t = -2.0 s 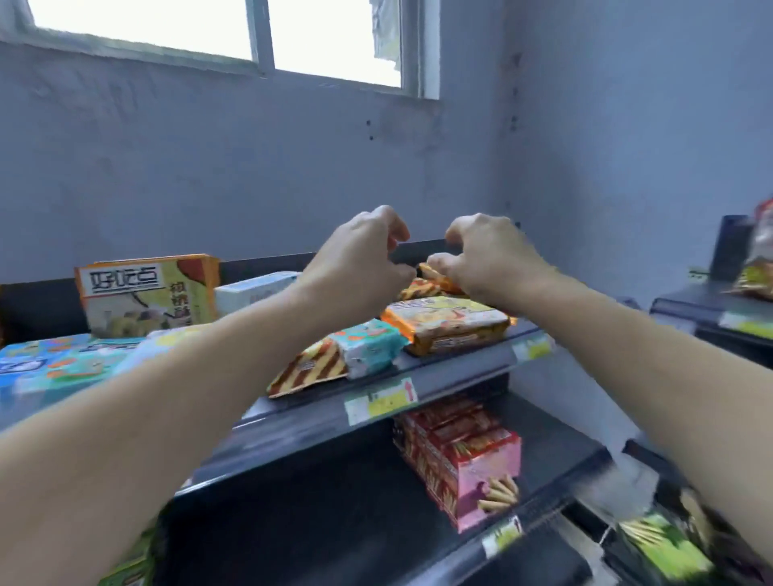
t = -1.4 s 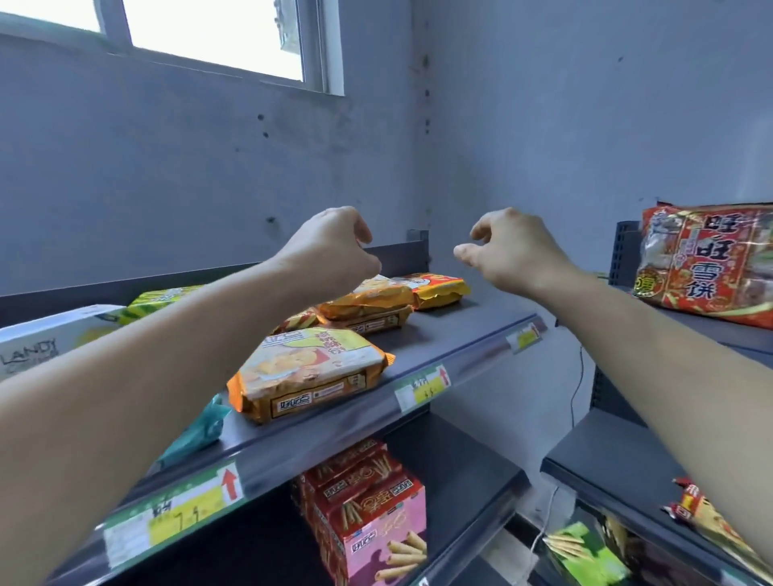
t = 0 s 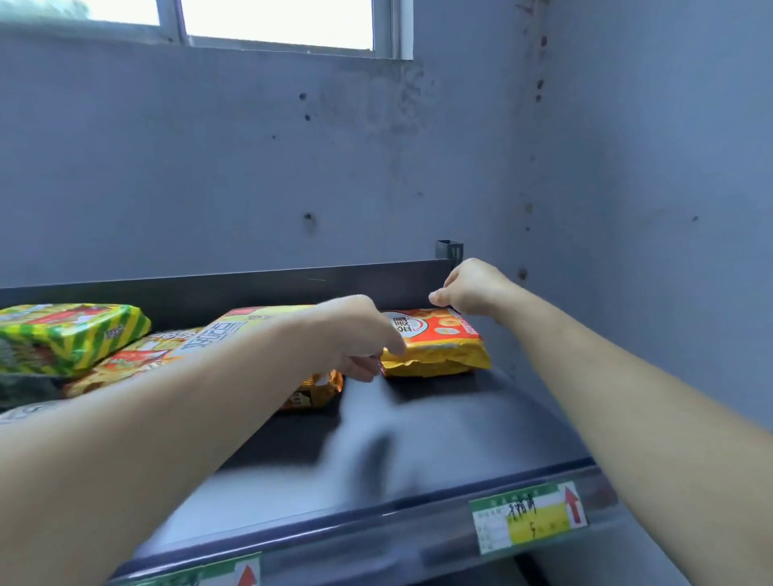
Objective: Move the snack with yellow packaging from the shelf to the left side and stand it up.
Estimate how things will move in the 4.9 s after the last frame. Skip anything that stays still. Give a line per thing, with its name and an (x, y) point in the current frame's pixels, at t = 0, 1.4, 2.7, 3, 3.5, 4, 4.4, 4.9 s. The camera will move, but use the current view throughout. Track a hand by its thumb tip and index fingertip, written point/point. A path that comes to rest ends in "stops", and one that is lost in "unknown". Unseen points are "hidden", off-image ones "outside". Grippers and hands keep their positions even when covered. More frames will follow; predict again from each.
red and yellow ring biscuit pack: (432, 340) (437, 342) hidden hidden hidden hidden outside outside
left hand: (405, 350)/(392, 343) (396, 310)/(372, 297) unknown
right hand: (431, 295)/(443, 295) (437, 303)/(459, 324) outside outside unknown

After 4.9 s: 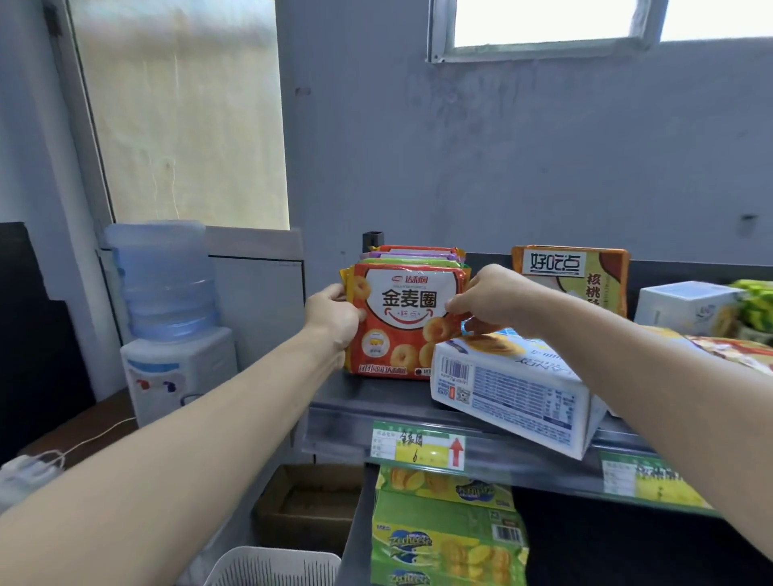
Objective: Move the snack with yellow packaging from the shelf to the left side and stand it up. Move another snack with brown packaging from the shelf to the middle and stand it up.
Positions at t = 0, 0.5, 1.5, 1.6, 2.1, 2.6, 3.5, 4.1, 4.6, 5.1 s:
red and yellow ring biscuit pack: (405, 320) (399, 320) (448, 296) stops
left hand: (362, 305)/(370, 286) (355, 301)/(348, 288) outside outside outside outside outside outside outside outside
right hand: (444, 302)/(450, 305) (454, 298)/(454, 299) outside outside outside outside outside outside outside outside

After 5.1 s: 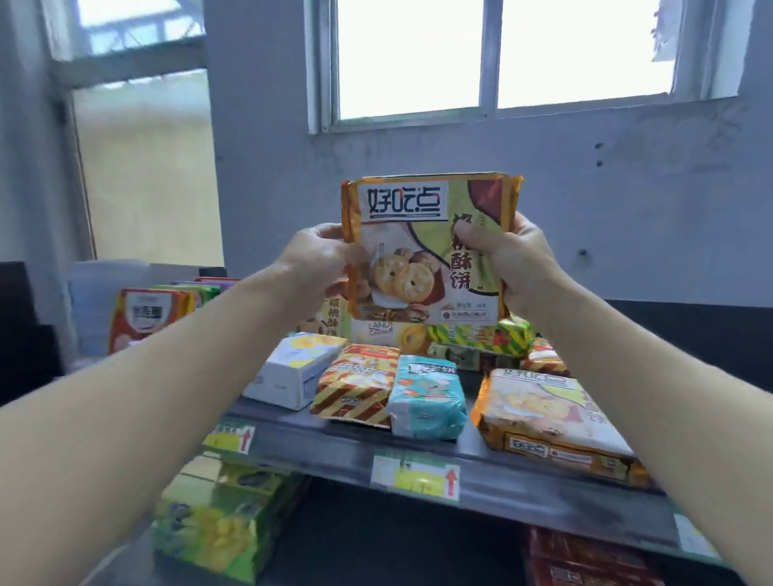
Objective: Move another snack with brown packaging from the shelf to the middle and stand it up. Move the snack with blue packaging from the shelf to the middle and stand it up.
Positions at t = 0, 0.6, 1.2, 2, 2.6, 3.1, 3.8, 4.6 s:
orange-brown walnut biscuit pack: (429, 249) (256, 259) (267, 274) (264, 285) (263, 301) (254, 301) (209, 306) (209, 306)
left hand: (377, 248)/(372, 233) (231, 268)/(224, 250) (251, 275)/(262, 264) (264, 333)/(283, 330) (259, 311)/(265, 311) (267, 315)/(284, 304) (236, 328)/(243, 317) (254, 350)/(244, 349)
right hand: (453, 227)/(465, 215) (298, 253)/(310, 230) (307, 272)/(318, 254) (317, 277)/(330, 266) (319, 296)/(335, 296) (348, 299)/(347, 295) (260, 311)/(270, 309) (259, 342)/(283, 343)

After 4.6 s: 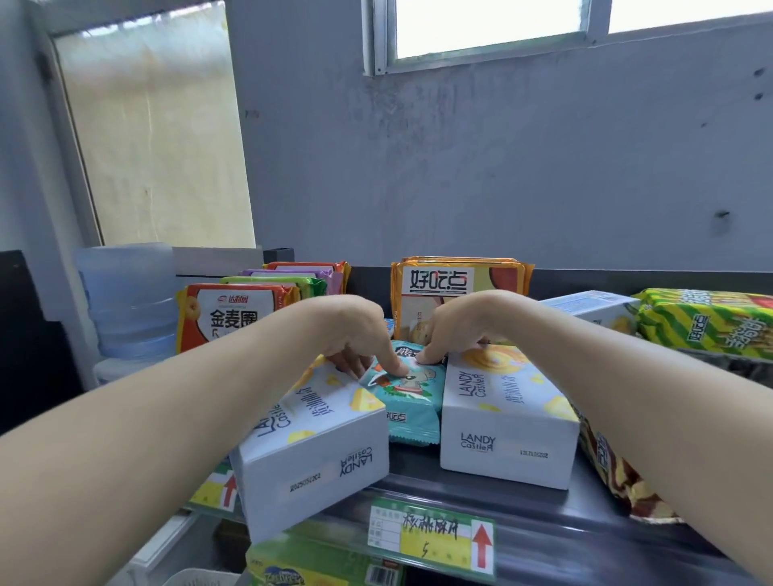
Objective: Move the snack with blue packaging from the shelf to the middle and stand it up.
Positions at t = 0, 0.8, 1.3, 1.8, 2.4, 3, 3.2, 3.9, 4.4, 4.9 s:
teal bear biscuit pack: (408, 389) (393, 376) (383, 374) (385, 330) (406, 272) (490, 239) (515, 222) outside outside outside
left hand: (410, 370)/(380, 364) (398, 334)/(401, 326) (371, 307)/(379, 307) (392, 282)/(400, 273) (399, 243)/(405, 227) (461, 219)/(465, 209) (485, 216)/(491, 193) outside outside outside
right hand: (412, 357)/(428, 353) (403, 302)/(412, 308) (345, 355)/(365, 358) (380, 337)/(392, 348) (410, 269)/(424, 277) (484, 249)/(487, 235) (504, 236)/(511, 212) outside outside outside

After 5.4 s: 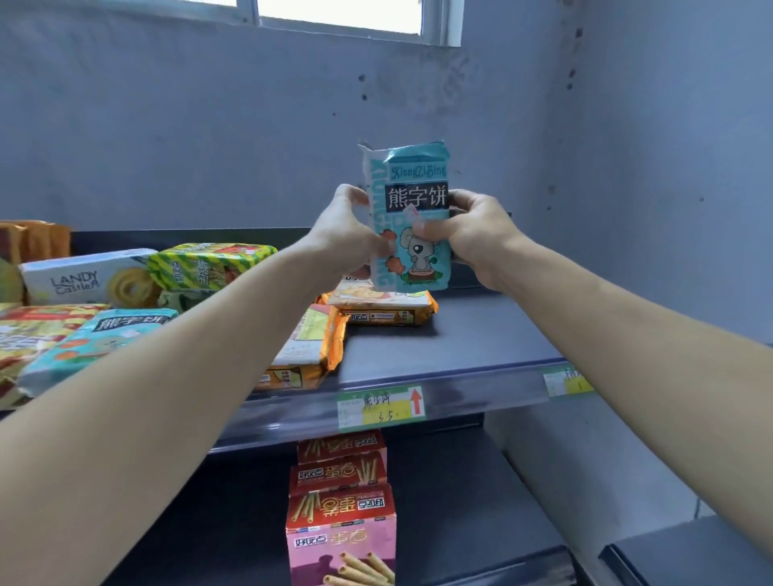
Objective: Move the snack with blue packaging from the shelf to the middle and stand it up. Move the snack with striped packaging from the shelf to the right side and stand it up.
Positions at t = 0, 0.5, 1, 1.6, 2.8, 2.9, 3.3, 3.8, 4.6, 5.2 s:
teal bear biscuit pack: (409, 217) (347, 205) (338, 213) (351, 218) (374, 259) (374, 258) (371, 250) stops
orange-brown walnut biscuit pack: (380, 303) (380, 303) (376, 302) (413, 322) (439, 322) stops
red and yellow striped biscuit pack: (34, 338) (34, 338) (34, 338) (34, 338) (34, 338) (34, 338) (34, 338) (34, 338) (34, 338) (14, 363)
left hand: (394, 247)/(378, 206) (327, 213)/(323, 207) (320, 219)/(317, 213) (329, 225)/(329, 219) (355, 267)/(359, 264) (353, 255)/(353, 255) (335, 227)/(333, 215) (13, 237)/(18, 229) outside (14, 323)/outside
right hand: (409, 225)/(417, 204) (386, 207)/(376, 205) (352, 268)/(341, 268) (408, 281)/(386, 292) (387, 260)/(391, 260) (391, 242)/(402, 246) (346, 217)/(351, 229) (75, 226)/(98, 233) (7, 286)/(41, 282) (23, 301)/(62, 293)

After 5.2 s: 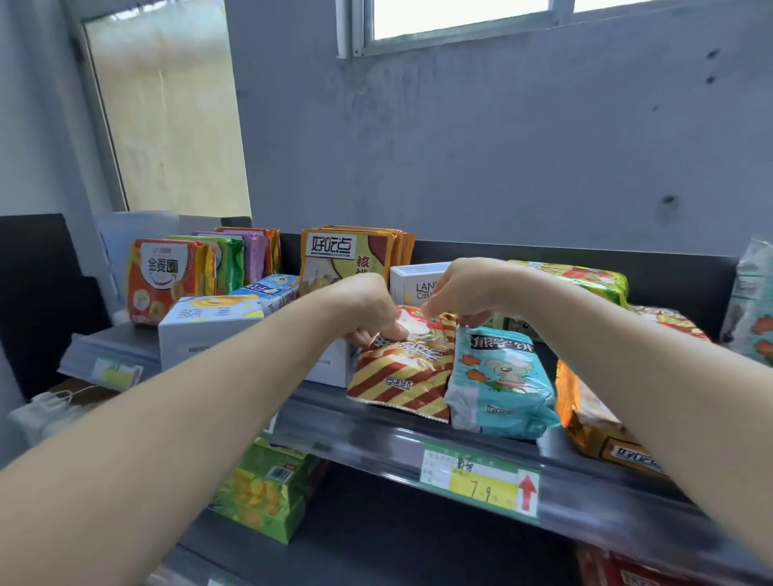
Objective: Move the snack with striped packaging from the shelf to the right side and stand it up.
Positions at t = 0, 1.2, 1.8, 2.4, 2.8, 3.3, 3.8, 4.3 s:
red and yellow striped biscuit pack: (407, 362) (493, 261) outside outside outside outside outside outside
left hand: (413, 326)/(382, 323) (468, 195)/(446, 145) outside outside outside outside outside outside
right hand: (418, 307)/(432, 301) (478, 275)/(501, 255) outside outside outside outside outside outside

